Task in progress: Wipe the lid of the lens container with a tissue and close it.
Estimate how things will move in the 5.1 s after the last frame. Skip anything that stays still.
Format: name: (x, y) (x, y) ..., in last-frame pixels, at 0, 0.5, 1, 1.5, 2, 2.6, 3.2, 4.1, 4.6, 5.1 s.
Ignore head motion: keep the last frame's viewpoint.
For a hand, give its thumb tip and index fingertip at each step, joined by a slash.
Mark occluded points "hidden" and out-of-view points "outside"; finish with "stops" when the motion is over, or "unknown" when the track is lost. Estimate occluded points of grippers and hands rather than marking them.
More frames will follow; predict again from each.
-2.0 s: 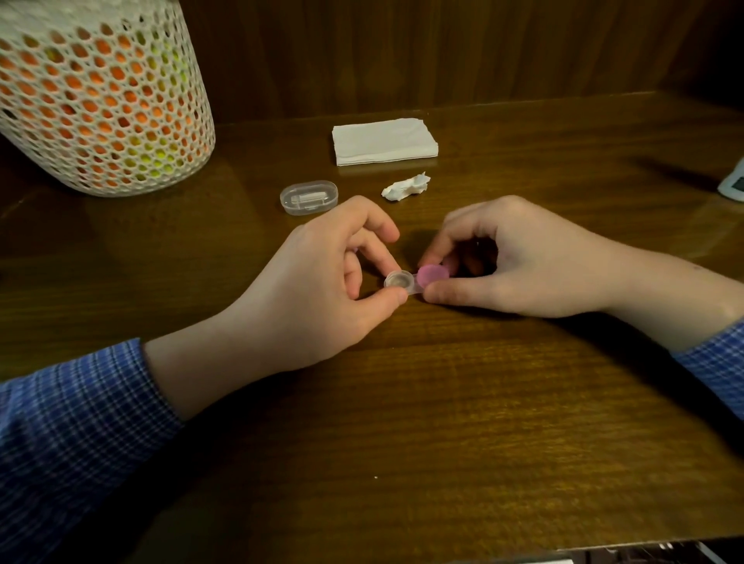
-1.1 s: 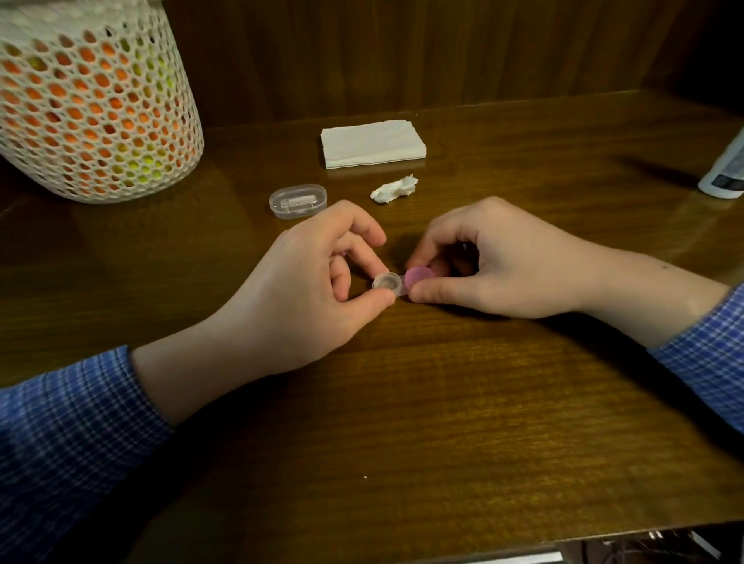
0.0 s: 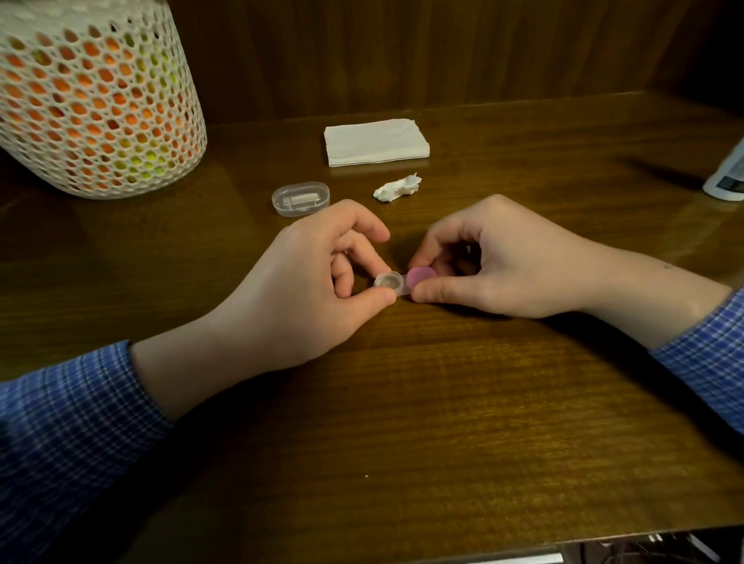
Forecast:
contact lens case base: (405, 284) (402, 284) (403, 287) (396, 279) (386, 283) (349, 289) stops
pink lens case cap: (421, 278) (418, 275) (419, 277) (395, 262) (370, 276) (331, 288) stops
pink lens case cap: hidden hidden hidden hidden (337, 248) (337, 248) (398, 234) (356, 282) (360, 285) (361, 286)
left hand: (396, 293)/(393, 238) (393, 291)/(389, 241) (399, 302)/(395, 230) (375, 289)/(383, 229) (387, 283)/(383, 211) (346, 295)/(335, 231) (349, 302)/(337, 255) (336, 307)/(337, 293) stops
right hand: (408, 292)/(404, 283) (403, 289)/(396, 284) (405, 290)/(387, 273) (437, 248)/(393, 228) (387, 295)/(371, 211) (382, 247)/(364, 206) (388, 243)/(365, 231) (358, 295)/(358, 287) (358, 295)/(343, 283) (360, 299)/(348, 293)

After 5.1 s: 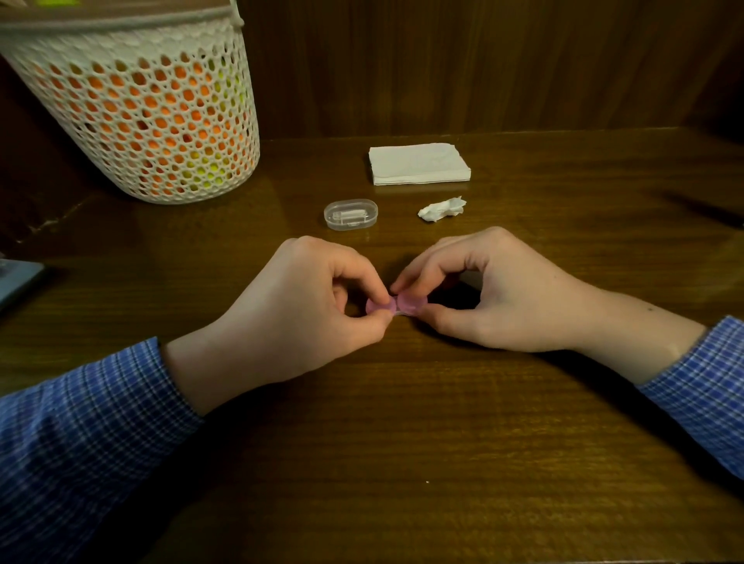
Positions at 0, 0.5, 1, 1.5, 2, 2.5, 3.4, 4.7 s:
clear plastic hinged box: (351, 214) (351, 214) (351, 214) (351, 214) (351, 214) (351, 214) (348, 214) (366, 265)
left hand: (392, 316)/(397, 306) (390, 315)/(398, 305) (394, 313)/(404, 306) (392, 314)/(401, 304) (387, 310)/(395, 304) (390, 308)/(397, 302) (348, 228)/(352, 196) (352, 287)/(355, 222)
right hand: (414, 313)/(402, 307) (412, 319)/(410, 311) (398, 317)/(400, 312) (395, 318)/(403, 309) (405, 317)/(400, 312) (393, 314)/(394, 312) (352, 225)/(338, 212) (397, 189)/(395, 180)

